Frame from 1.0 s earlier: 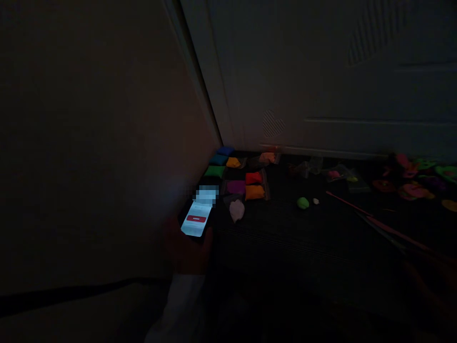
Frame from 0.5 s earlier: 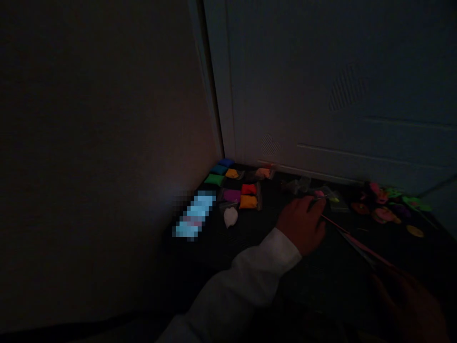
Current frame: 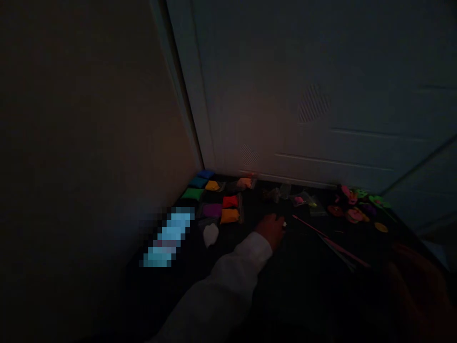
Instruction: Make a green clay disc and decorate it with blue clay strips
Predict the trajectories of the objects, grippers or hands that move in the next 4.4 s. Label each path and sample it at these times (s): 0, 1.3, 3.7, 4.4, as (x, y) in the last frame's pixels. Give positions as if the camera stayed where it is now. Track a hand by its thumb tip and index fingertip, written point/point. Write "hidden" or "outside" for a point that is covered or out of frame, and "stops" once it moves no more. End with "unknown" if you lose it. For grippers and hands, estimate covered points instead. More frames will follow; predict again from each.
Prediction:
light green clay piece: hidden (267, 214) (285, 231) (277, 222)
left hand: (287, 233)/(288, 223) (265, 204)/(267, 207) (260, 191)/(285, 180) (253, 188)/(276, 176)
right hand: (386, 271)/(394, 246) (276, 215)/(274, 209) (339, 200)/(317, 180) (311, 215)/(313, 192)

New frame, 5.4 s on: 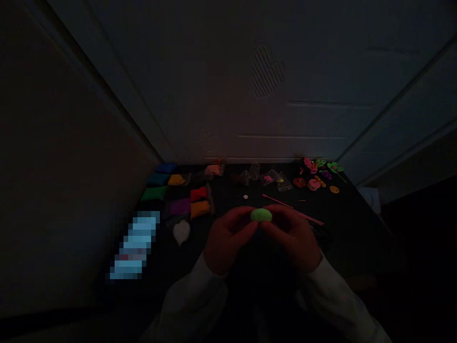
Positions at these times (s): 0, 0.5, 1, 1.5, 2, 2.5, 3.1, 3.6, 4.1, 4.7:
right hand: (262, 226)/(262, 212) (261, 222)/(259, 213) (264, 219)/(261, 209) stops

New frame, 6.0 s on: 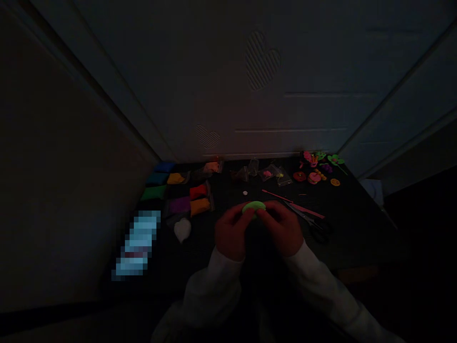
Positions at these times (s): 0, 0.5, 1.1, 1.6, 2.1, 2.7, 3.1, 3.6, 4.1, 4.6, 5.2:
light green clay piece: (253, 207) (251, 206) (255, 206) (251, 207) (252, 211) (252, 217) stops
left hand: (251, 208)/(250, 203) (251, 208)/(250, 204) (256, 212)/(254, 204) (254, 209)/(254, 205) (249, 209)/(247, 199) (251, 226)/(250, 209) (251, 225)/(249, 208) (253, 233)/(258, 217) (257, 215)/(259, 202) (280, 217)/(275, 196) (282, 217)/(280, 198)
right hand: (259, 212)/(256, 207) (255, 213)/(253, 211) (259, 212)/(257, 210) (256, 213)/(255, 208) (257, 212)/(256, 204) (256, 230)/(253, 209) (254, 226)/(252, 209) (261, 224)/(256, 206) (272, 207)/(268, 198) (280, 199)/(276, 193) (280, 200)/(276, 194)

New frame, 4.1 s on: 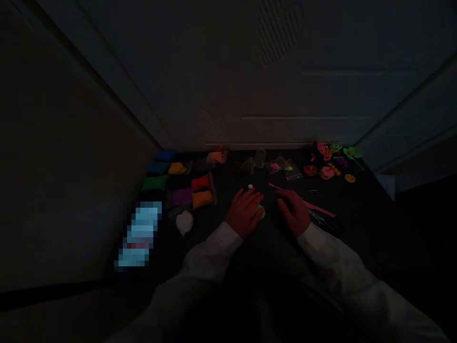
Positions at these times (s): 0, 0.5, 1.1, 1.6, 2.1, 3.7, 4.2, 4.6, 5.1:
left hand: (262, 212)/(265, 197) (287, 214)/(283, 191) (289, 214)/(287, 193) (275, 198)/(275, 180) (293, 207)/(290, 188) (207, 129)/(201, 119) (172, 150)/(165, 137) unknown
right hand: (279, 203)/(275, 193) (288, 195)/(284, 189) (289, 197)/(284, 190) (310, 191)/(303, 186) (306, 190)/(299, 186) (226, 241)/(231, 242) unknown

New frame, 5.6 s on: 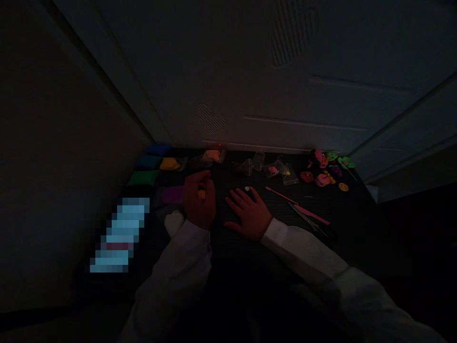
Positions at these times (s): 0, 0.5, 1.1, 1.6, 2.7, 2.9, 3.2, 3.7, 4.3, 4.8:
light green clay piece: (254, 216) (254, 216) (254, 216) (254, 216) (254, 216) (254, 216) (254, 216) (257, 209) (254, 195) (253, 198)
left hand: (212, 182)/(209, 172) (216, 183)/(215, 173) (217, 184)/(216, 175) (215, 184)/(215, 175) (220, 186)/(221, 177) (221, 187)/(223, 178) (226, 188)/(227, 180) (245, 197)/(246, 187) (253, 197)/(253, 190) (255, 200)/(255, 195)
right hand: (226, 224)/(227, 199) (227, 224)/(229, 194) (230, 223)/(231, 195) (228, 221)/(225, 197) (229, 227)/(225, 204) (230, 227)/(227, 201) (256, 212)/(256, 197) (253, 217)/(257, 202) (257, 204)/(257, 199) (257, 203)/(257, 203)

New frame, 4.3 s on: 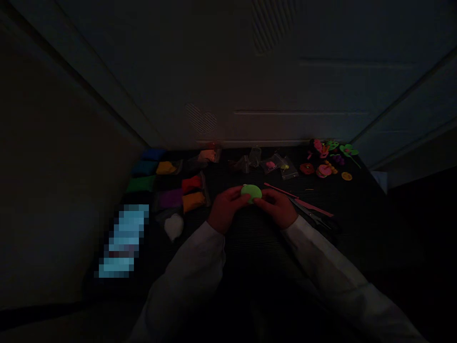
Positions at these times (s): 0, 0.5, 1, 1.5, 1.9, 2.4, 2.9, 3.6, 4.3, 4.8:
light green clay piece: (251, 193) (251, 196) (249, 199) (250, 201) (251, 203) (252, 198) stops
left hand: (249, 196)/(250, 188) (252, 199)/(252, 193) (252, 197)/(252, 196) (252, 197)/(252, 196) (251, 197)/(252, 197) (258, 201)/(257, 196) (259, 205)/(258, 202) (260, 206)/(259, 203) (261, 208)/(260, 208) (253, 197)/(255, 200)
right hand: (254, 202)/(254, 197) (254, 201)/(255, 201) (254, 201)/(253, 197) (253, 203)/(253, 200) (253, 204)/(251, 199) (258, 195)/(255, 193) (258, 196)/(256, 197) (259, 195)/(257, 198) stops

